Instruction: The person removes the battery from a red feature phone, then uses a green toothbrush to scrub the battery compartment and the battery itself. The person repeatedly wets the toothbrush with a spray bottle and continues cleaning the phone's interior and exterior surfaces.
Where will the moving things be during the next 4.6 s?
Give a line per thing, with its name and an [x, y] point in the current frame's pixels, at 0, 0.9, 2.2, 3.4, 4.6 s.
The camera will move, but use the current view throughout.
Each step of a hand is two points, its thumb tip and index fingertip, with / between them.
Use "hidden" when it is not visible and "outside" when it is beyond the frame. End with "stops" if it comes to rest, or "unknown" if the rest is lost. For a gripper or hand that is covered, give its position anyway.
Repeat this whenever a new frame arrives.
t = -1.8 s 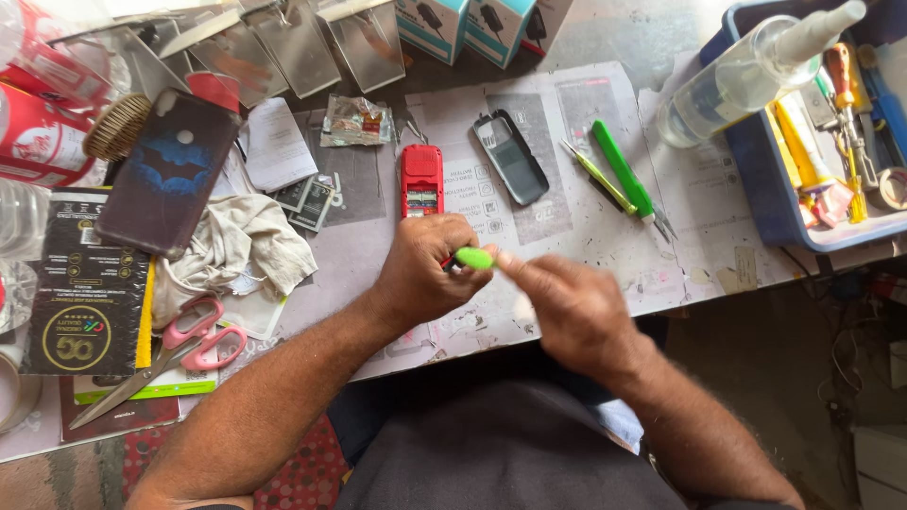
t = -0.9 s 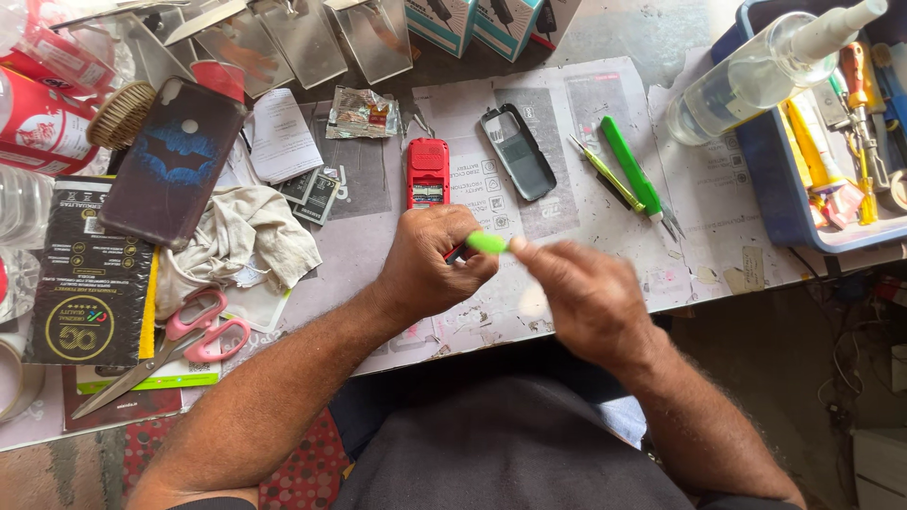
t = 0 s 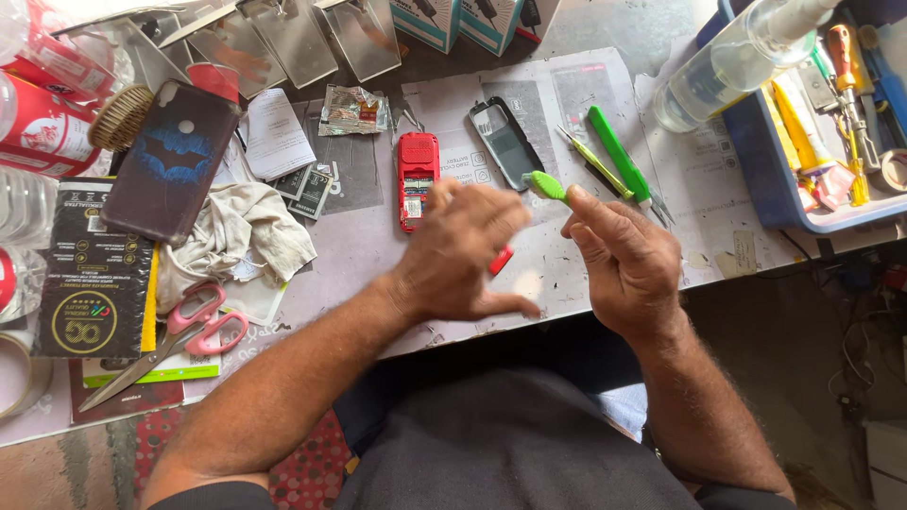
green toothbrush: [558, 194] [534, 209] [460, 218] [477, 200] [455, 185]
red feature phone: [418, 181] [422, 157] [422, 160] [417, 159] [426, 166]
left hand: [531, 293]/[511, 225] [435, 147]/[443, 134] [383, 142]/[453, 138] [378, 139]/[450, 136] [382, 130]/[463, 139]
right hand: [572, 229]/[574, 193] [549, 248]/[544, 203] [505, 238]/[478, 206] [507, 229]/[489, 199] [495, 210]/[475, 172]

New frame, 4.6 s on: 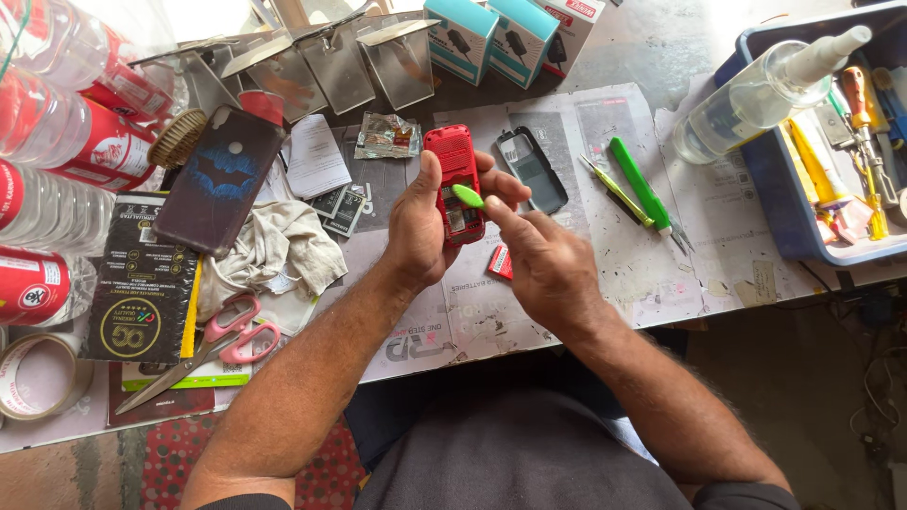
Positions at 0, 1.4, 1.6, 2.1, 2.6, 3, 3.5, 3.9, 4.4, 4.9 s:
green toothbrush: [479, 203] [464, 209] [463, 198] [466, 200] [472, 196] [461, 206] [483, 219] [485, 212] [481, 216] [471, 223]
left hand: [417, 151]/[488, 162] [402, 143]/[479, 153] [406, 146]/[482, 156] [405, 145]/[478, 154] [402, 141]/[475, 149] [400, 140]/[474, 149] [405, 150]/[470, 150] [412, 150]/[477, 153] [402, 148]/[469, 152] [399, 149]/[469, 155]
right hand: [515, 227]/[498, 191] [493, 240]/[479, 202] [490, 226]/[476, 190] [504, 231]/[481, 191] [501, 231]/[481, 194] [499, 236]/[478, 198] [518, 248]/[496, 214] [515, 246]/[491, 211] stops

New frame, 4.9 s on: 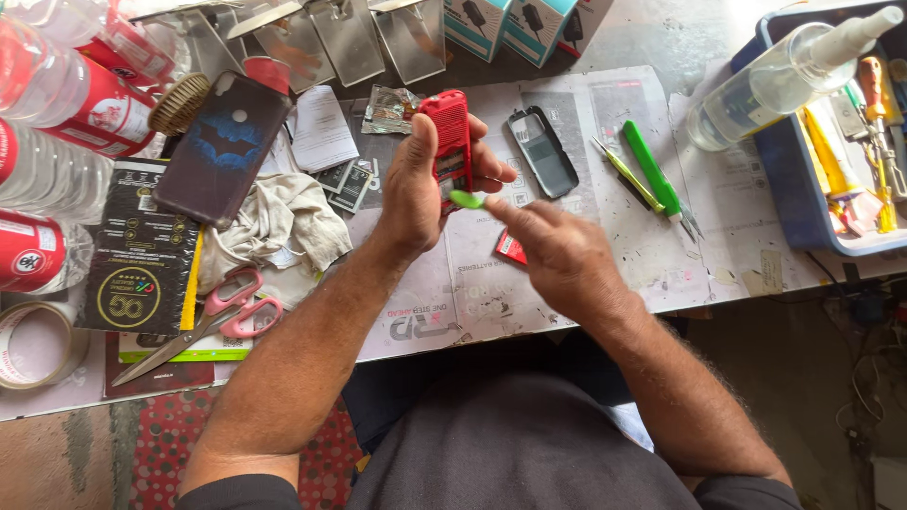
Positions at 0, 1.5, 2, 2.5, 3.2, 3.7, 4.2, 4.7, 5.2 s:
green toothbrush: [478, 204] [488, 162] [479, 160] [479, 163] [460, 181] [468, 169] [481, 165] [455, 179] [455, 185]
right hand: [518, 225]/[494, 194] [502, 205]/[489, 166] [498, 197]/[483, 164] [498, 199]/[487, 164] [493, 217]/[477, 177] [496, 212]/[480, 172] [502, 209]/[482, 175] [483, 226]/[466, 183] [493, 218]/[470, 176]

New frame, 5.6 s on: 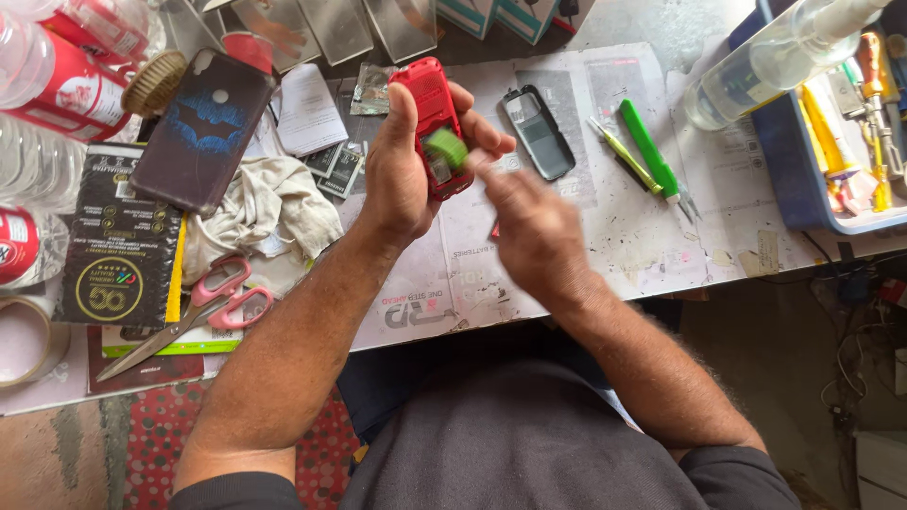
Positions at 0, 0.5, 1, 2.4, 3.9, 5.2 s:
green toothbrush: [459, 156] [449, 162] [461, 163] [456, 167] [468, 180] [465, 165]
right hand: [492, 198]/[468, 158] [486, 201]/[467, 159] [486, 208]/[465, 168] [496, 199]/[476, 159] [507, 215]/[479, 178] [503, 196]/[484, 160]

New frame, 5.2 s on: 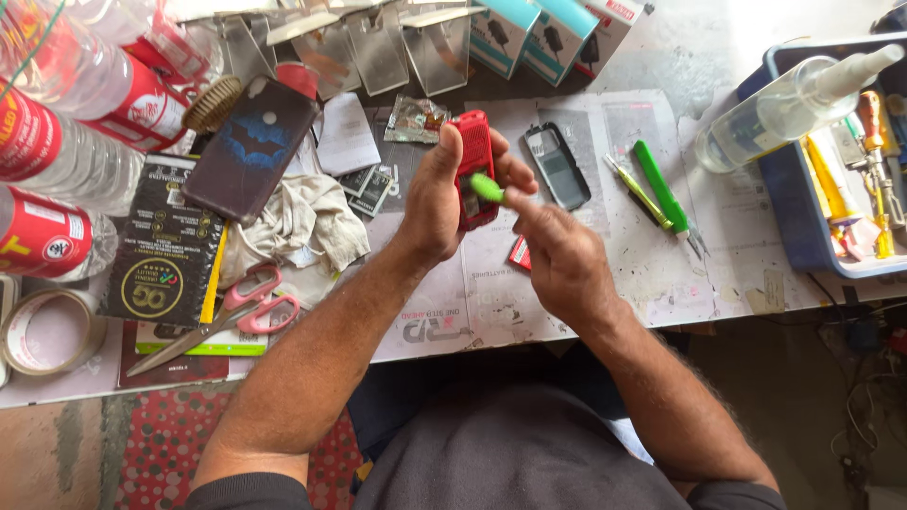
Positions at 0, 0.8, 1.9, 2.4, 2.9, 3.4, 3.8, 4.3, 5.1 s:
green toothbrush: [496, 194] [501, 185] [533, 167] [538, 164] [546, 148] [490, 210] [523, 174] [556, 150] [545, 160]
red feature phone: [475, 170] [479, 186] [492, 204] [492, 201] [491, 194] [483, 194] [488, 194] [500, 189] [497, 186]
left hand: [442, 134]/[503, 149] [501, 200]/[514, 174] [451, 143]/[531, 184] [451, 138]/[531, 183] [442, 134]/[530, 179] [436, 126]/[530, 174] [432, 128]/[529, 170] [520, 227]/[532, 192] [506, 220]/[534, 181]
right hand: [530, 224]/[515, 190] [542, 204]/[519, 172] [558, 196]/[543, 160] [568, 197]/[539, 169] [570, 199]/[548, 182] [547, 230]/[512, 205] [554, 206]/[528, 177] [566, 197]/[560, 155] [562, 202]/[554, 160]

